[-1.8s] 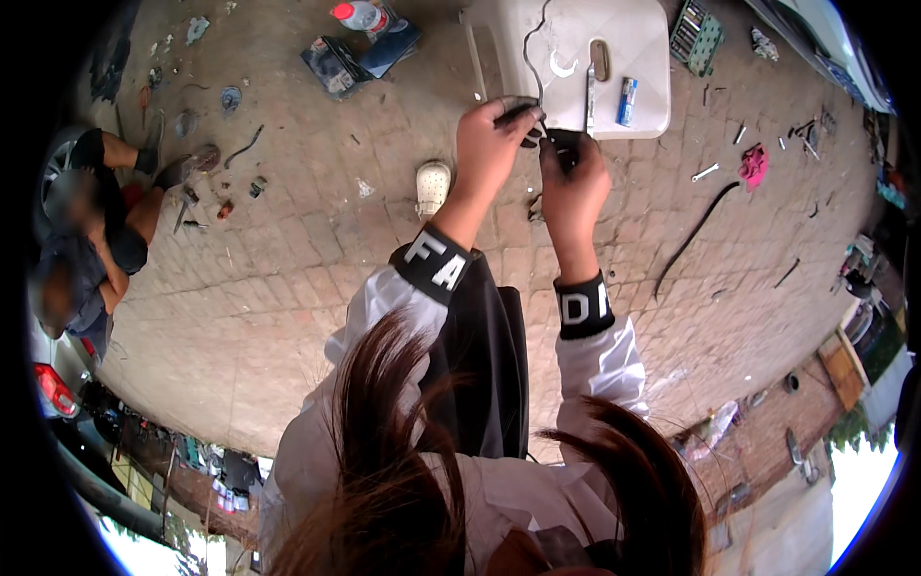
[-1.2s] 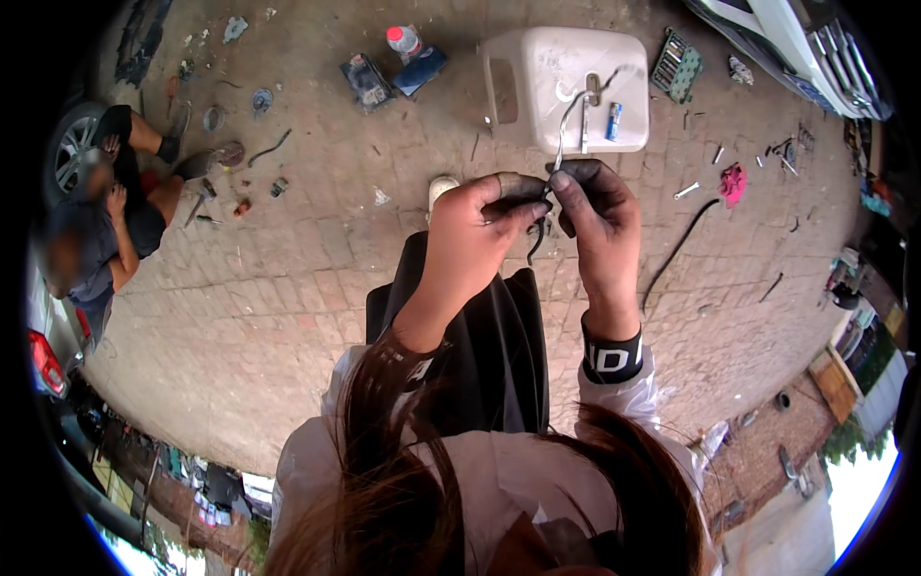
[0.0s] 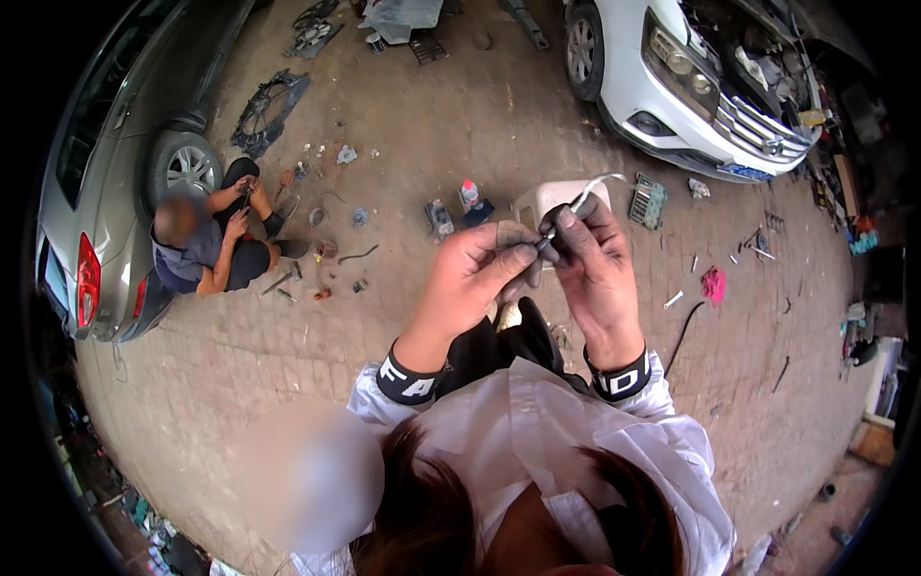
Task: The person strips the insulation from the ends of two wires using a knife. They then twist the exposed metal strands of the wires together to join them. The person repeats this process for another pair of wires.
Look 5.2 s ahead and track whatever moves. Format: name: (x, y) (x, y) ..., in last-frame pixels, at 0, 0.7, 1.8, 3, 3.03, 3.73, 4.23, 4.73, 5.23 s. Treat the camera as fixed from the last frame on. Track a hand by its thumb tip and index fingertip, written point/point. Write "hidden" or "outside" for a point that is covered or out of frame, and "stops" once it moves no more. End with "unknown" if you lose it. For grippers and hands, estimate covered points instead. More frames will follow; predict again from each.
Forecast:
grey wire with black insulated end: (590, 187) (679, 221) (680, 238) (714, 268) (716, 268) (703, 231) (619, 183) (619, 199) (612, 197)
left hand: (529, 251)/(536, 246) (517, 288)/(515, 275) (506, 293)/(502, 276) (557, 295)/(547, 266) (560, 293)/(549, 264) (583, 254)/(579, 248) (573, 229)/(557, 215) (593, 253)/(577, 234) (569, 227)/(552, 222)
right hand: (567, 216)/(572, 225) (561, 261)/(582, 269) (546, 266)/(567, 269) (596, 269)/(605, 267) (601, 268)/(609, 267) (623, 252)/(620, 239) (609, 187)/(602, 187) (646, 192)/(632, 231) (637, 214)/(621, 257)

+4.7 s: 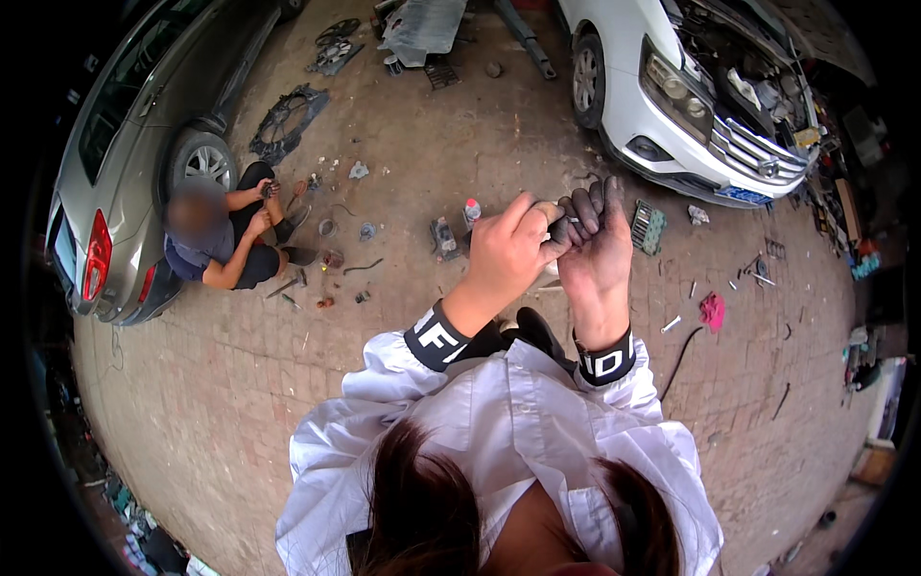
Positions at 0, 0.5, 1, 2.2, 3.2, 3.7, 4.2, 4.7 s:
grey wire with black insulated end: (587, 184) (578, 180) (554, 198) (547, 178) (568, 205) (577, 205) (558, 164) (545, 166)
left hand: (566, 235)/(550, 216) (543, 210)/(527, 204) (542, 201)/(533, 183) (537, 176)/(538, 175) (462, 210)/(453, 192) (532, 238)/(540, 224) (500, 229)/(524, 231) (490, 230)/(517, 241)
right hand: (612, 179)/(601, 213) (599, 192)/(588, 233) (607, 169)/(589, 209) (580, 171)/(567, 196) (624, 182)/(618, 214) (619, 163)/(598, 165) (573, 147)/(545, 148) (552, 165)/(521, 175)

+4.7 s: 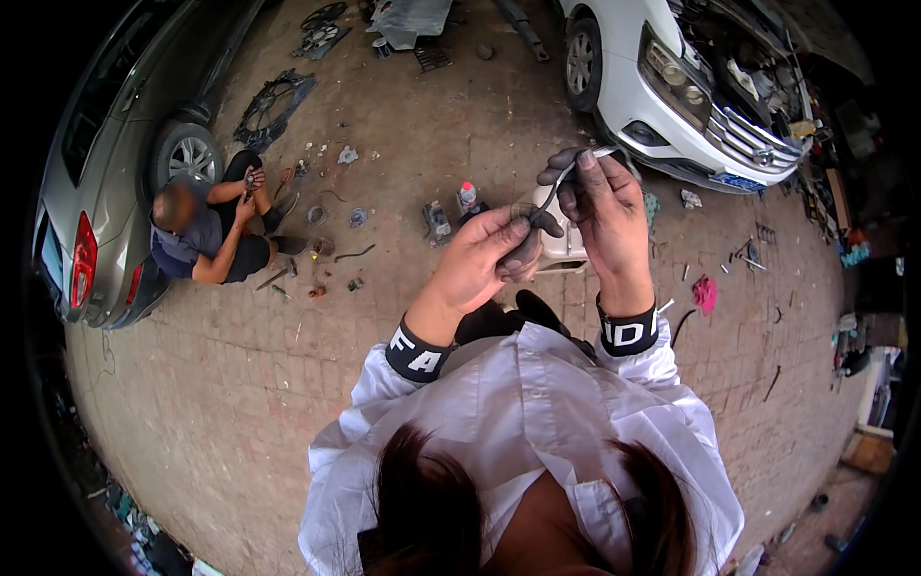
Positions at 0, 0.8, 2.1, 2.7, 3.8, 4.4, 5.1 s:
grey wire with black insulated end: (581, 156) (582, 132) (604, 163) (580, 164) (547, 222) (558, 208) (570, 214)
left hand: (522, 220)/(549, 232) (536, 205)/(549, 216) (548, 214)/(554, 217) (547, 242)/(549, 225) (543, 236)/(544, 235) (545, 220)/(543, 212) (552, 239)/(558, 224)
right hand: (589, 154)/(554, 163) (569, 181)/(556, 168) (586, 177)/(576, 174) (566, 186)/(557, 186) (542, 266)/(540, 269) (551, 241)/(555, 243) (563, 244)/(569, 245)

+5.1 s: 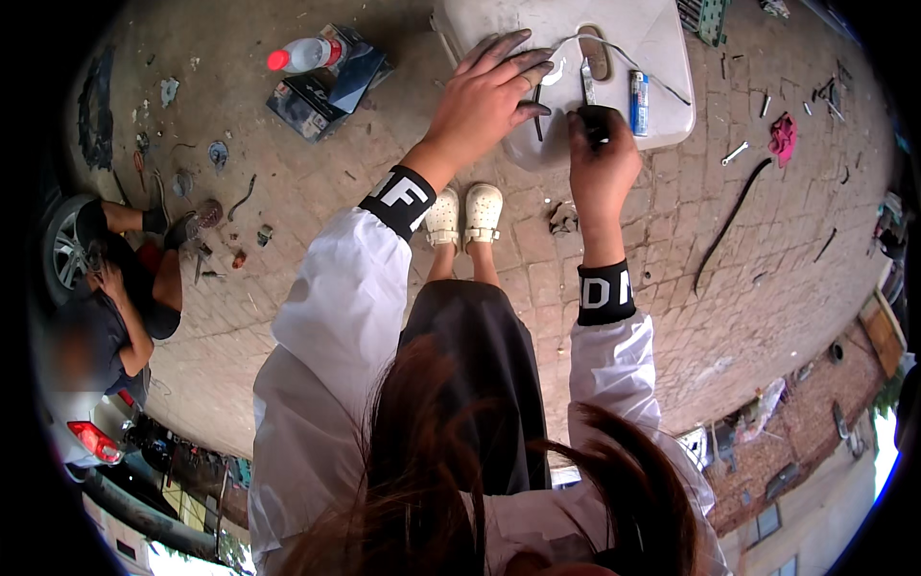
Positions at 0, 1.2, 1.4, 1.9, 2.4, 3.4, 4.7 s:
slim metal utility knife: (589, 89) (559, 99) (559, 102) (558, 101) (556, 101) (556, 102) (553, 111)
right hand: (574, 121)/(588, 117) (567, 127)/(570, 93) (569, 129)/(570, 94) (568, 131)/(567, 99) stops

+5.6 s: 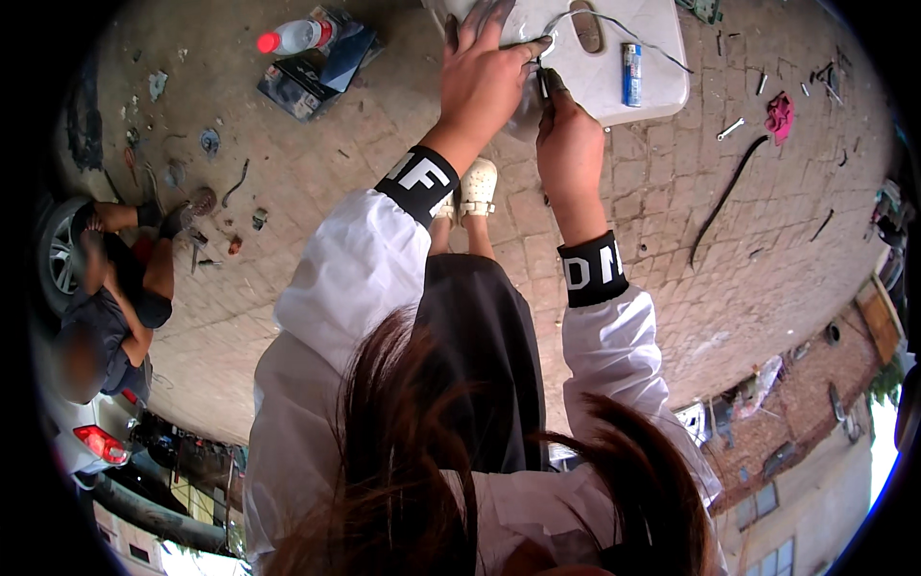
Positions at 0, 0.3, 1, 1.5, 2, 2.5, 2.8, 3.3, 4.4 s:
slim metal utility knife: (545, 86) (544, 86) (544, 95) (545, 95) (550, 96) (546, 99) (542, 98) (540, 101) (544, 118)
right hand: (552, 108)/(553, 76) (552, 108)/(553, 76) (554, 125)/(553, 84) (553, 116)/(553, 102) (561, 113)/(552, 97) (558, 118)/(553, 103) (550, 124)/(547, 96) (554, 131)/(549, 101) (547, 144)/(549, 114)

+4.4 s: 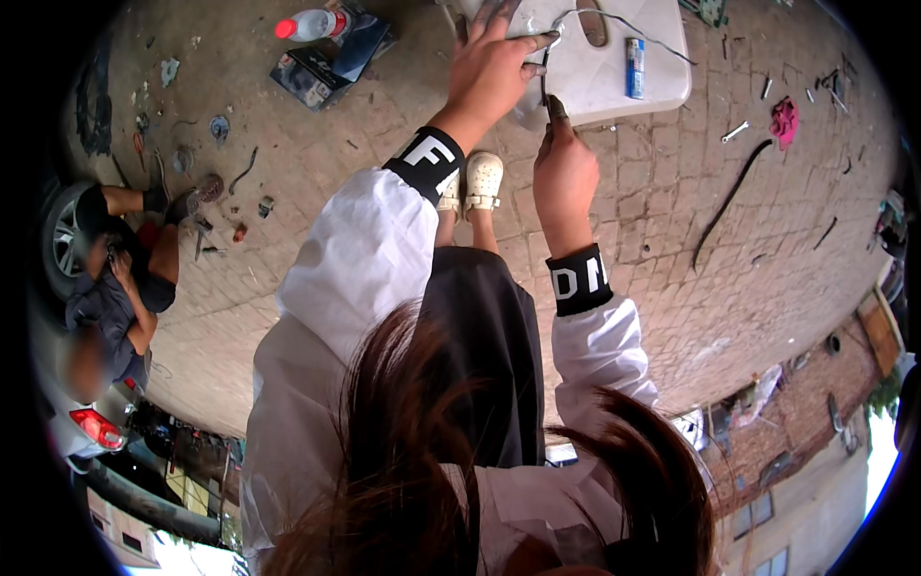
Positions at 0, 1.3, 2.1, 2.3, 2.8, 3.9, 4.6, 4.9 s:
grey wire with black insulated end: (586, 10) (571, 15) (559, 31) (562, 28) (567, 19) hidden (578, 13) hidden

